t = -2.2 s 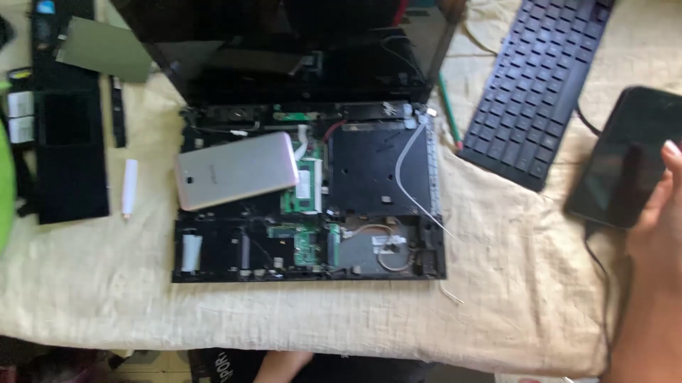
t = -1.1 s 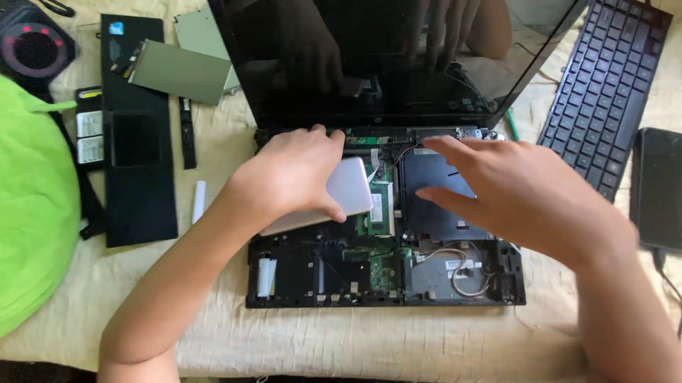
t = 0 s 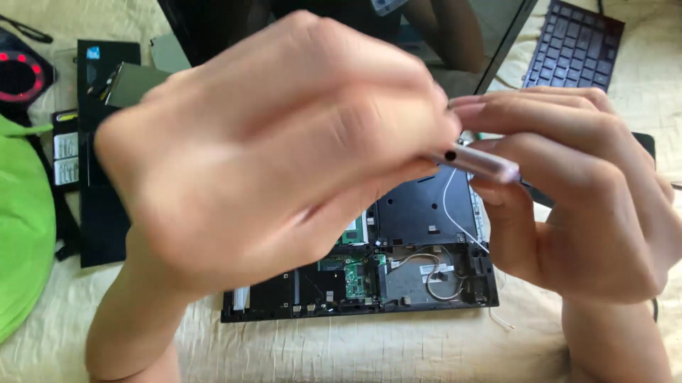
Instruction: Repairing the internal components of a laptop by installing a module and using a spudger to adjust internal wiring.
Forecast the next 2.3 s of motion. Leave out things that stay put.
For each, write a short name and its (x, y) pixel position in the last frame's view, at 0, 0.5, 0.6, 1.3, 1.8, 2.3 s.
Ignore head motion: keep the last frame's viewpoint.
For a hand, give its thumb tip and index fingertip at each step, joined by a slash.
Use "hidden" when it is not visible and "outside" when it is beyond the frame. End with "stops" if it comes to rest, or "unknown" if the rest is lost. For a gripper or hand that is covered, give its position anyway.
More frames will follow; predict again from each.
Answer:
silver-pink Samsung phone housing: (458, 157) (392, 134) (395, 139) (444, 180) (445, 221) (473, 222)
left hand: (363, 193)/(368, 172) (309, 222)/(324, 214) (284, 218)/(305, 213) (302, 52)/(285, 94) (263, 83)/(273, 92) (260, 155)/(299, 177)
right hand: (499, 171)/(497, 145) (440, 168)/(467, 116) (495, 128)/(501, 82) (460, 226)/(553, 210) (494, 305)/(509, 292) (648, 298)/(582, 204)

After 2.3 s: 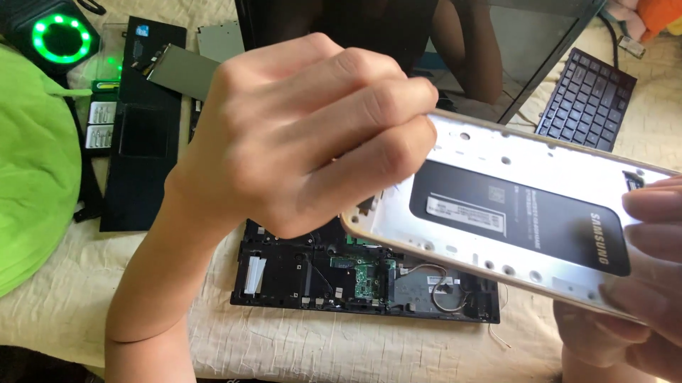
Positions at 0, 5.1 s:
silver-pink Samsung phone housing: (522, 213) outside
left hand: (399, 106)/(402, 140) outside

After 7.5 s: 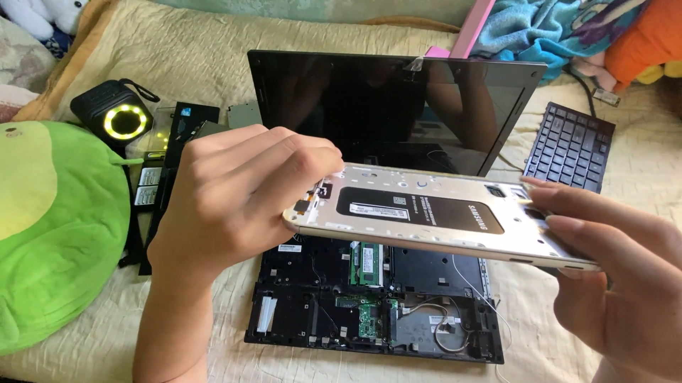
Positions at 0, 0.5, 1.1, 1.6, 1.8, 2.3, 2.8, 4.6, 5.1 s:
silver-pink Samsung phone housing: (437, 211) (467, 209) (434, 206) (406, 188) (400, 181) (408, 180) (408, 178) (337, 240) (329, 238)
left hand: (318, 153)/(323, 176) (389, 243)/(333, 190) (374, 244)/(338, 190) (344, 140)/(319, 193) (339, 125)/(309, 172) (351, 144)/(356, 164) (371, 178)/(370, 115) (265, 146)/(262, 114) (242, 130)/(262, 117)
right hand: (578, 268)/(560, 221) (598, 205)/(559, 180) (514, 161)/(487, 167) (498, 171)/(470, 172) (499, 190)/(479, 169) (505, 201)/(489, 159) (495, 192)/(482, 126) (379, 246)/(370, 241) (372, 240)/(358, 236)

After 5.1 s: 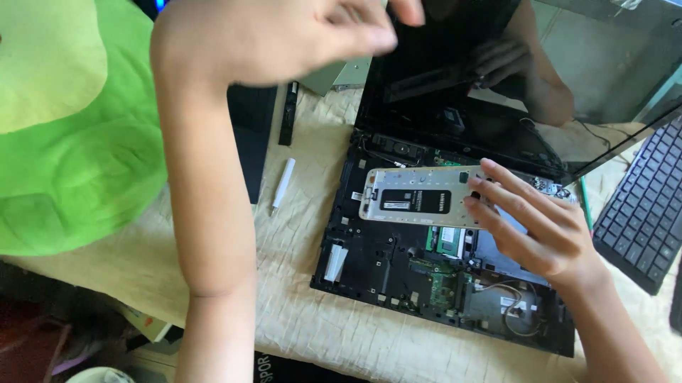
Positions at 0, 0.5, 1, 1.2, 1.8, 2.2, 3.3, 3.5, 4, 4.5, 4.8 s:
silver-pink Samsung phone housing: (428, 198) (454, 212) (457, 212) (459, 210) (460, 212) (460, 212) (440, 213) (441, 219) (447, 212) stops
small white screwdriver: (282, 185) (282, 185) (282, 185) (282, 185) (282, 185) (431, 173) (602, 168) (610, 169) (583, 184) (577, 182) (573, 183)
left hand: (394, 38)/(413, 26) (320, 17)/(313, 21) (353, 46)/(356, 30) (331, 37)/(330, 25) (294, 203)/(267, 205) (418, 193)/(413, 190) (487, 260)/(508, 230) (487, 255)/(500, 226) (461, 229)/(498, 216) (471, 233)/(497, 217) (475, 234)/(498, 216)
right hand: (478, 210)/(470, 205) (503, 237)/(490, 226) (512, 229)/(491, 222) (509, 228)/(496, 220) (519, 231)/(506, 226) (519, 225)/(506, 222) (560, 176)/(581, 173) (583, 145)/(583, 181) (560, 188)/(560, 189) (551, 192)/(554, 187) (550, 193)/(552, 187)

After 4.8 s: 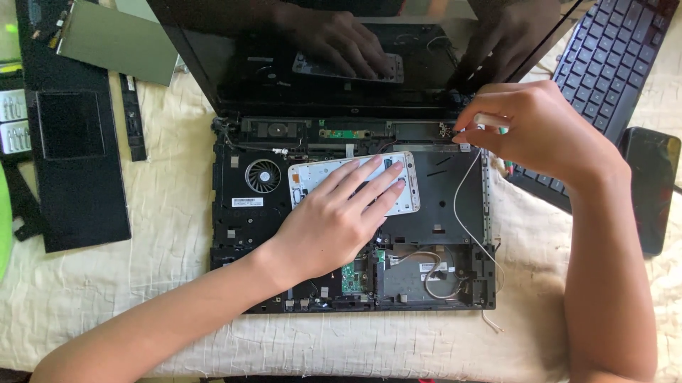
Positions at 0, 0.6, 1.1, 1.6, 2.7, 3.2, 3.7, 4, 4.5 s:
small white screwdriver: (487, 120) (485, 119) (486, 119) (482, 119) (494, 117) (498, 117) (491, 120) (484, 130) (472, 127)
right hand: (462, 139)/(463, 131) (462, 135)/(463, 129) (461, 134)/(466, 127) (458, 134)/(464, 130) (475, 114)/(468, 117) (480, 120)/(470, 123) (472, 133)/(465, 128) (465, 146)/(459, 139) (452, 143)/(451, 135)

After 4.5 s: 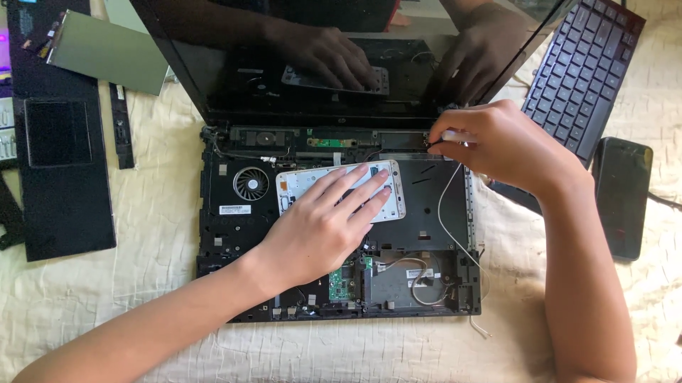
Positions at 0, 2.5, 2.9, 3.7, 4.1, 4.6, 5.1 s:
small white screwdriver: (455, 136) (449, 131) (448, 132) (451, 125) (455, 123) (419, 141) (404, 149)
right hand: (436, 152)/(436, 144) (435, 141)/(433, 136) (433, 140)/(433, 132) (440, 136)/(438, 133) (445, 131)/(440, 129) (403, 152)/(406, 147) (393, 152)/(391, 149)

